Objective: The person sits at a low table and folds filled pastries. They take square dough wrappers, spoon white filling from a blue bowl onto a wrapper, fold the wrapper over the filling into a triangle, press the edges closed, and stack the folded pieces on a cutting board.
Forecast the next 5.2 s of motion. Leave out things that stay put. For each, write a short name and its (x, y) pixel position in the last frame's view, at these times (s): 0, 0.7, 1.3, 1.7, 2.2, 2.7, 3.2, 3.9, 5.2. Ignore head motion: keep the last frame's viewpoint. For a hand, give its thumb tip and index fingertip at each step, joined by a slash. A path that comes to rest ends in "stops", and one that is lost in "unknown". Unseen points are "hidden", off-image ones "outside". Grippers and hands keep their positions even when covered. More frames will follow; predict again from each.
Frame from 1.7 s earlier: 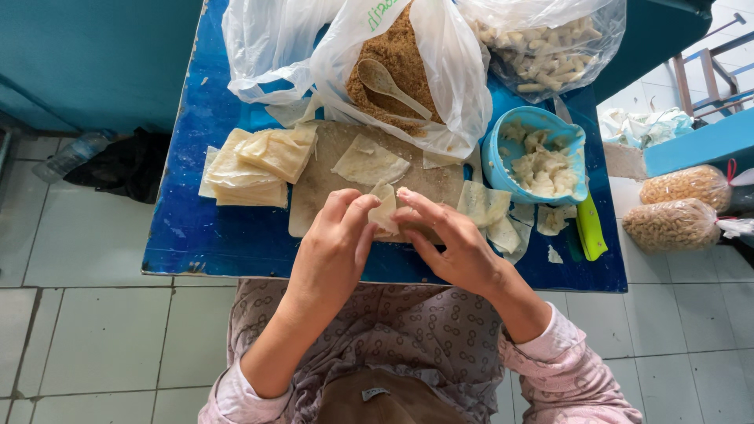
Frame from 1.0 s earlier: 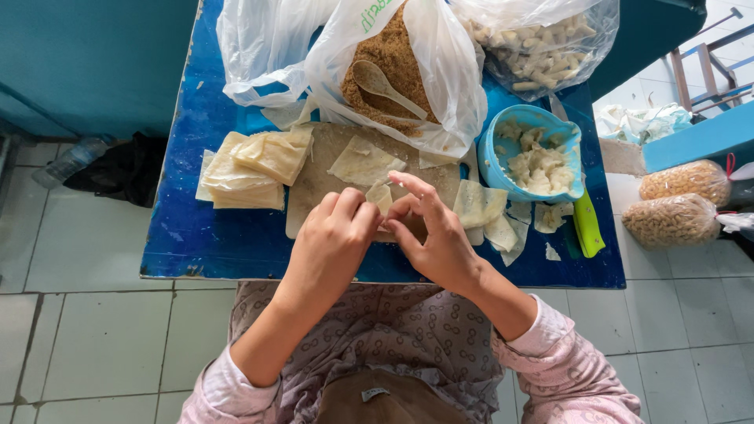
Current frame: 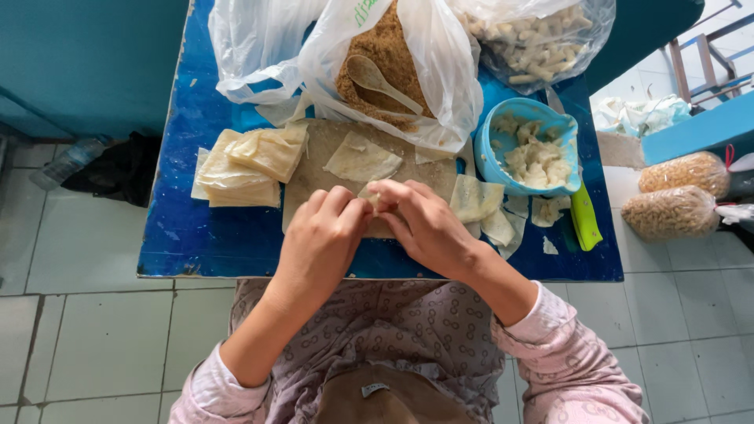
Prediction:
small pastry wrapper: (373, 198) (378, 203) (369, 208) (383, 202) (382, 210) (383, 210) (406, 122) hidden hidden
small pastry wrapper: (362, 159) (362, 159) (362, 159) (362, 159) (362, 159) (362, 159) (362, 159) (354, 171) (385, 161)
white plastic spoon: (382, 84) (382, 84) (382, 84) (382, 84) (382, 84) (382, 84) (382, 84) (382, 84) (386, 101)
left hand: (367, 222)/(364, 214) (368, 228)/(367, 219) (366, 220)/(362, 200) (371, 222)/(372, 209) (369, 227)/(369, 218) (372, 236)/(371, 194) (332, 178)/(321, 150) (347, 170)/(338, 170) (391, 182)/(386, 158)
right hand: (386, 217)/(377, 183) (387, 223)/(391, 203) (379, 222)/(379, 196) (385, 223)/(388, 190) (385, 225)/(385, 190) (394, 221)/(397, 184) (421, 138)/(429, 98) (387, 191)/(349, 155) (401, 110)/(403, 100)

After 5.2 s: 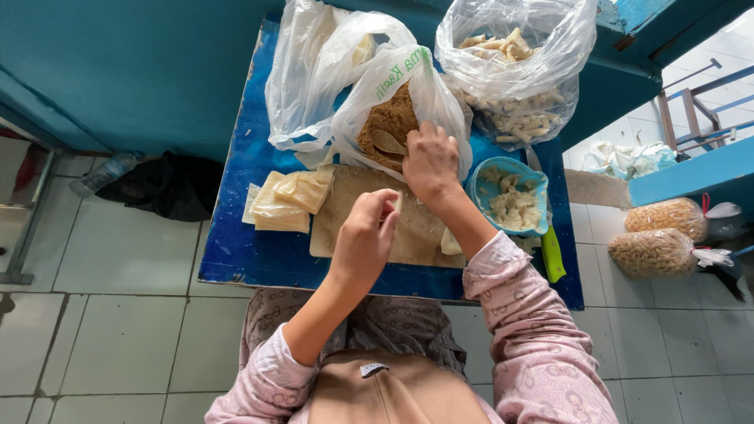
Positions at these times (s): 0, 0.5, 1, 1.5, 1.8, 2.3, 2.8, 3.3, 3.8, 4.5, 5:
small pastry wrapper: (392, 201) (376, 231) stops
white plastic spoon: (395, 146) (400, 150) (403, 153) (403, 147) (399, 141) (401, 144) (417, 148) (411, 149) (404, 144) (395, 233) (401, 208)
left hand: (395, 214)/(392, 195) (352, 221)/(346, 200) (353, 220)/(346, 199) (352, 222)/(343, 197) (358, 221)/(348, 191) (371, 206)/(362, 174) (348, 228)/(335, 198) stops
right hand: (407, 152)/(409, 144) (436, 149)/(437, 147) (435, 158)/(428, 136) (429, 147)/(429, 122) (420, 137)/(435, 98) (431, 132)/(447, 105) (453, 139)/(472, 117) (451, 141)/(470, 121) (439, 134)/(459, 114) (430, 240)/(450, 217) (422, 243)/(430, 235)

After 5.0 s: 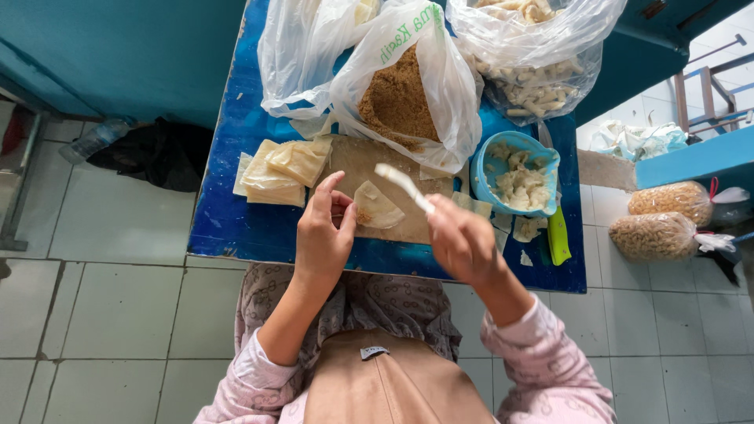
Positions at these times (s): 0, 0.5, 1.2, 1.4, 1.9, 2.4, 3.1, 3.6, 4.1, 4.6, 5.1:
small pastry wrapper: (376, 207) (375, 206) (369, 200) (371, 201) (368, 196) (371, 195) (368, 199) (363, 198) (360, 199) (368, 201) (363, 194)
white plastic spoon: (403, 184) (400, 110) stops
left hand: (352, 205)/(339, 171) (357, 210)/(344, 173) (363, 214)/(361, 185) (364, 214)/(364, 207) (358, 228)/(362, 212) (364, 205)/(358, 199) (362, 200)/(358, 194) (360, 207)/(353, 203) (357, 210)/(354, 183) (346, 217)/(355, 196) (342, 209)/(351, 179)
right hand: (423, 221)/(432, 212) (390, 224)/(398, 179) (375, 214)/(380, 160) (379, 214)/(376, 169) (376, 212)/(392, 164) (374, 208)/(385, 160) (370, 200)/(371, 155) (371, 208)/(370, 165) (369, 208)/(369, 171) (375, 206)/(375, 170) (372, 200)/(368, 163)

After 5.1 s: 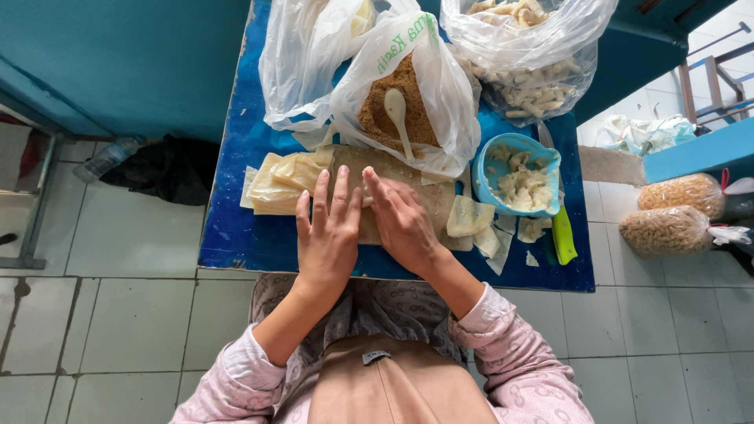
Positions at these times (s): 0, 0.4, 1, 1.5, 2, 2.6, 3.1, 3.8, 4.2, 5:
small stack of pastry wrappers: (302, 171) (302, 171) (302, 171) (314, 167) (340, 146) (336, 154) (306, 142) (348, 132) (344, 152) (333, 184)
left hand: (346, 217)/(354, 187) (311, 205)/(322, 162) (273, 197)/(255, 173) (286, 185)/(290, 174) (315, 136)/(338, 124) (321, 149)/(331, 126) (282, 146)/(283, 124) (321, 149)/(304, 107) (321, 147)/(337, 130) (318, 147)/(344, 154)
right hand: (376, 206)/(371, 170) (365, 199)/(351, 157) (440, 50)/(452, 14) (324, 162)/(329, 95) (351, 151)/(360, 80) (347, 150)/(356, 71) (367, 127)/(386, 63) (364, 127)/(371, 77) (359, 153)/(376, 89) (361, 149)/(384, 86)

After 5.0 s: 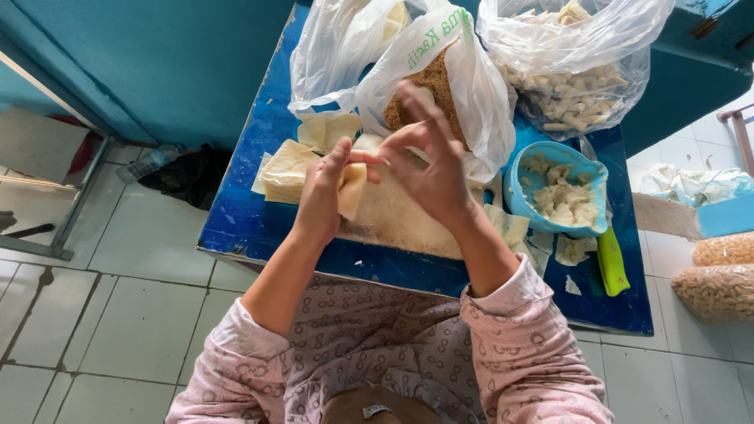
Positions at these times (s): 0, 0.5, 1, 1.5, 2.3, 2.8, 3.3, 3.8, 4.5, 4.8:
small stack of pastry wrappers: (351, 188) (352, 199) hidden hidden hidden (376, 195) (383, 208) (381, 200) (374, 197) (347, 194)
thin torn pastry wrapper: hidden (373, 154) (397, 182) (400, 188) (405, 186) (401, 182) (396, 177) (396, 177) (396, 177) (387, 187)
left hand: (341, 150)/(367, 161) (358, 161)/(365, 152) (384, 178)/(384, 162) (379, 201)/(383, 194) (388, 198)/(389, 199) (360, 170)/(370, 147) (358, 191)/(371, 167) (359, 197)/(359, 164) (371, 212)/(360, 162) (335, 197)/(322, 153)
right hand: (385, 152)/(414, 84) (384, 160)/(397, 92) (409, 180)/(417, 127) (428, 194)/(395, 166) (453, 200)/(421, 169) (398, 191)/(402, 148) (391, 207)/(405, 150) (390, 222)/(401, 150) (390, 222)/(401, 146) (409, 198)/(391, 148)

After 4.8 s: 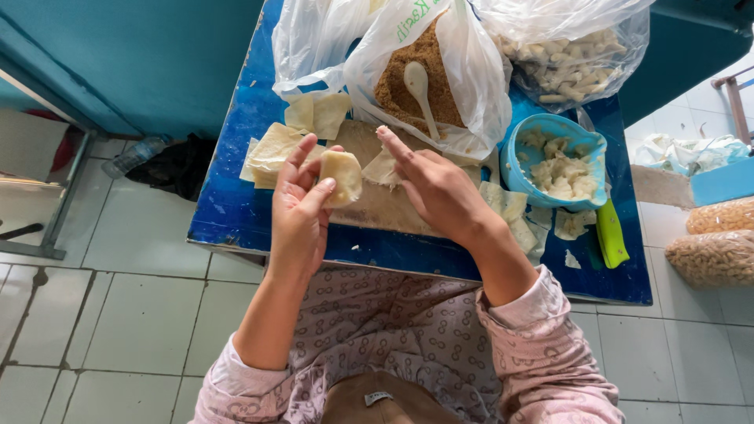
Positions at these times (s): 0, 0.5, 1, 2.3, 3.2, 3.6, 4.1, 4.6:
small stack of pastry wrappers: (341, 178) (370, 187) (379, 156) (349, 212) hidden hidden (390, 153) (383, 166)
thin torn pastry wrapper: (382, 168) (450, 189) hidden (443, 202) hidden hidden hidden hidden
small pastry wrapper: hidden hidden hidden (392, 136) (381, 144) (384, 155) stops
left hand: (329, 182)/(313, 137) (356, 183)/(343, 140) (372, 146)/(366, 109) (379, 155)/(385, 151) (364, 162)/(362, 159) (368, 151)/(359, 144) (376, 160)/(381, 138) (381, 166)/(389, 137)
right hand: (404, 179)/(384, 128) (478, 206)/(452, 151) (390, 162)/(399, 80) (422, 143)/(426, 96) (397, 161)/(420, 93) (395, 159)/(408, 90) (395, 160)/(430, 85) (398, 161)/(431, 89)

